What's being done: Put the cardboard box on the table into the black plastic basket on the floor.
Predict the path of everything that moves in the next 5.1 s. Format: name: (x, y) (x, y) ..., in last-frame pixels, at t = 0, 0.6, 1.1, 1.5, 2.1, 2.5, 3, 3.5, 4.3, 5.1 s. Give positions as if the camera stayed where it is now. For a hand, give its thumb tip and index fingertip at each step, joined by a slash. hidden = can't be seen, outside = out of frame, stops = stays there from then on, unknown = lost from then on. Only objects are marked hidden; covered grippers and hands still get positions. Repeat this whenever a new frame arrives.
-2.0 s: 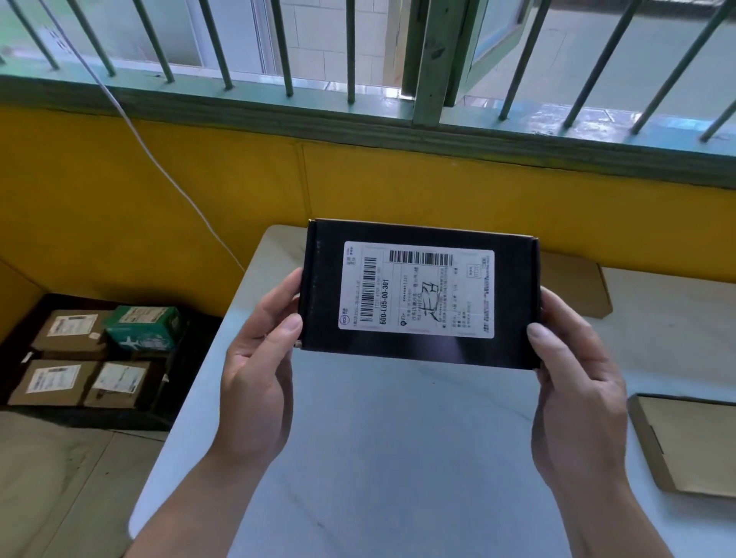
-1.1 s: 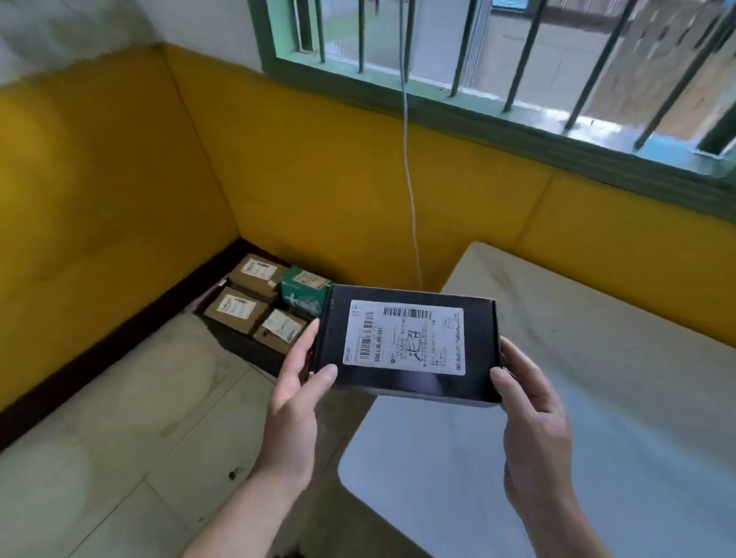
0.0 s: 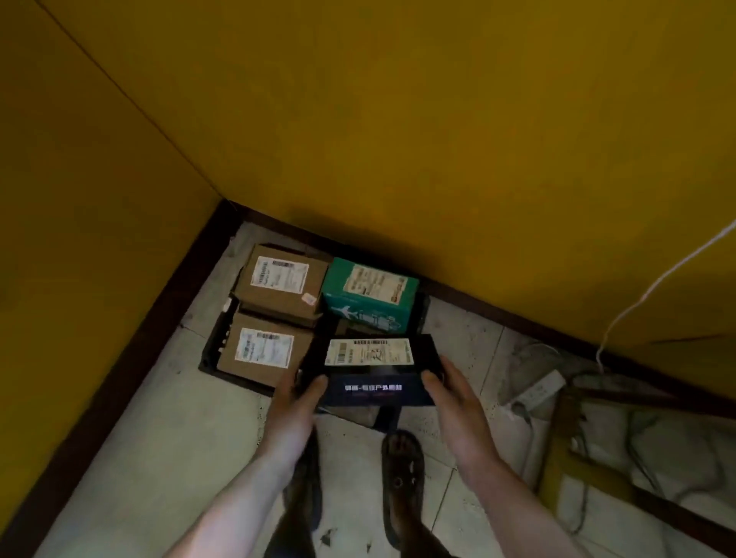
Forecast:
black box with white label: (370, 368) (364, 337) stops
left hand: (324, 377)/(314, 356) (332, 335)/(325, 309) (339, 346)/(343, 325) (347, 353)/(351, 329) (454, 451)/(479, 449) unknown
right hand: (425, 371)/(431, 352) (390, 349)/(403, 332) (393, 361)/(396, 344) (383, 369)/(387, 347) outside/(544, 514) unknown

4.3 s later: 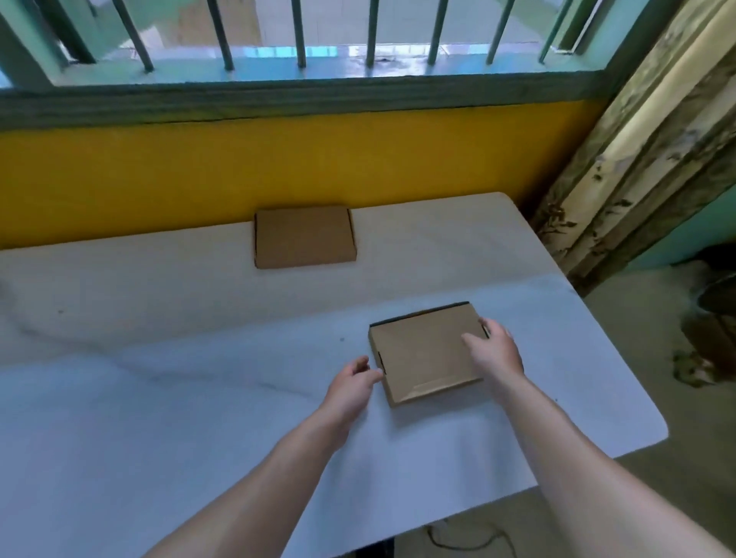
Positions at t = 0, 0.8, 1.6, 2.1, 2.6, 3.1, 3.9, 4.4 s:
brown cardboard box with red-marked label: (429, 352) (316, 331) outside (112, 452) outside outside outside outside
left hand: (380, 373)/(374, 359) (222, 354)/(239, 343) (112, 452)/(88, 405) (27, 532)/(17, 484) outside outside outside outside
right hand: (467, 335)/(481, 319) (398, 309)/(388, 312) (349, 357)/(335, 331) (264, 392)/(251, 373) outside outside outside outside

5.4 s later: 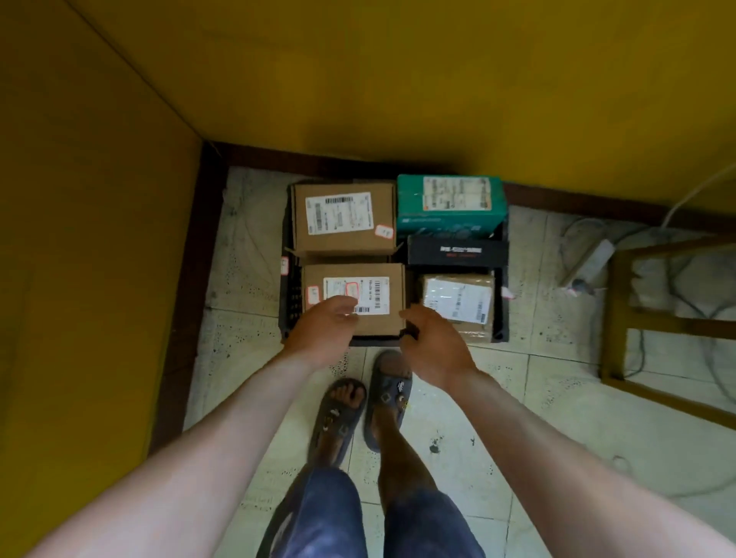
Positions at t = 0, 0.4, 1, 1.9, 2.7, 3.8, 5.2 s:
brown cardboard box with red-marked label: (354, 298) (386, 374) hidden hidden hidden hidden hidden
left hand: (355, 310)/(362, 296) (550, 375)/(551, 354) unknown
right hand: (404, 334)/(397, 308) (686, 490)/(663, 420) unknown

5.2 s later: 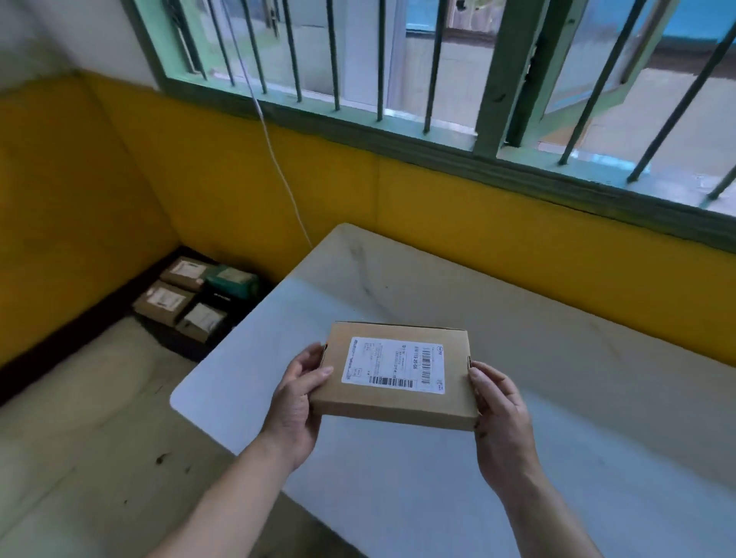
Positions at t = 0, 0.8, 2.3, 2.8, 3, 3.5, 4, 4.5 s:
plain brown cardboard box with white label: (397, 373) (87, 343) (159, 266) (181, 269) (183, 270) stops
left hand: (334, 372)/(333, 345) outside (138, 260)/(146, 255) (161, 264)/(167, 258) (164, 263)/(171, 257) (171, 277)/(185, 258) (178, 283)/(195, 264) (177, 282)/(201, 264)
right hand: (471, 373)/(468, 364) (115, 312)/(119, 308) (167, 265)/(165, 257) (183, 270)/(192, 269) (184, 275)/(195, 271) (203, 269)/(215, 263) (207, 284)/(221, 275) (211, 286)/(224, 276)

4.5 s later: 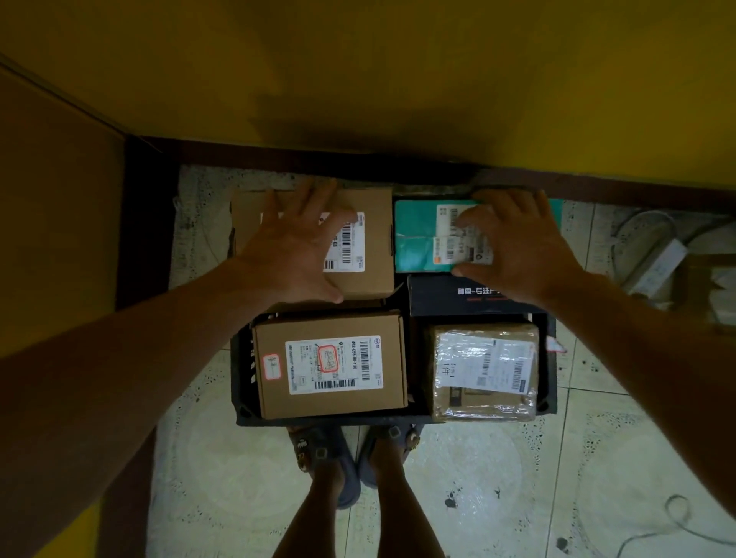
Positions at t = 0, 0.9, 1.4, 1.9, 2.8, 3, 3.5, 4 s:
plain brown cardboard box with white label: (314, 244) (311, 238) (311, 238) (311, 242) (318, 225) (316, 230) (316, 236) (311, 235)
green box with white label: (474, 235) (475, 220) (475, 220) (475, 220) (481, 226) (481, 236) (481, 229) (476, 223)
left hand: (338, 302)/(352, 207) (334, 408)/(372, 330) (333, 407)/(379, 351) (360, 322)/(352, 248) (233, 247)/(237, 254) (299, 262)/(246, 210) (301, 269)/(238, 222) (285, 261)/(226, 213)
right hand: (459, 273)/(463, 219) (458, 346)/(447, 313) (460, 415)/(457, 373) (460, 328)/(466, 285) (483, 274)/(516, 226) (481, 296)/(518, 236) (481, 280)/(517, 222) (393, 278)/(404, 248)

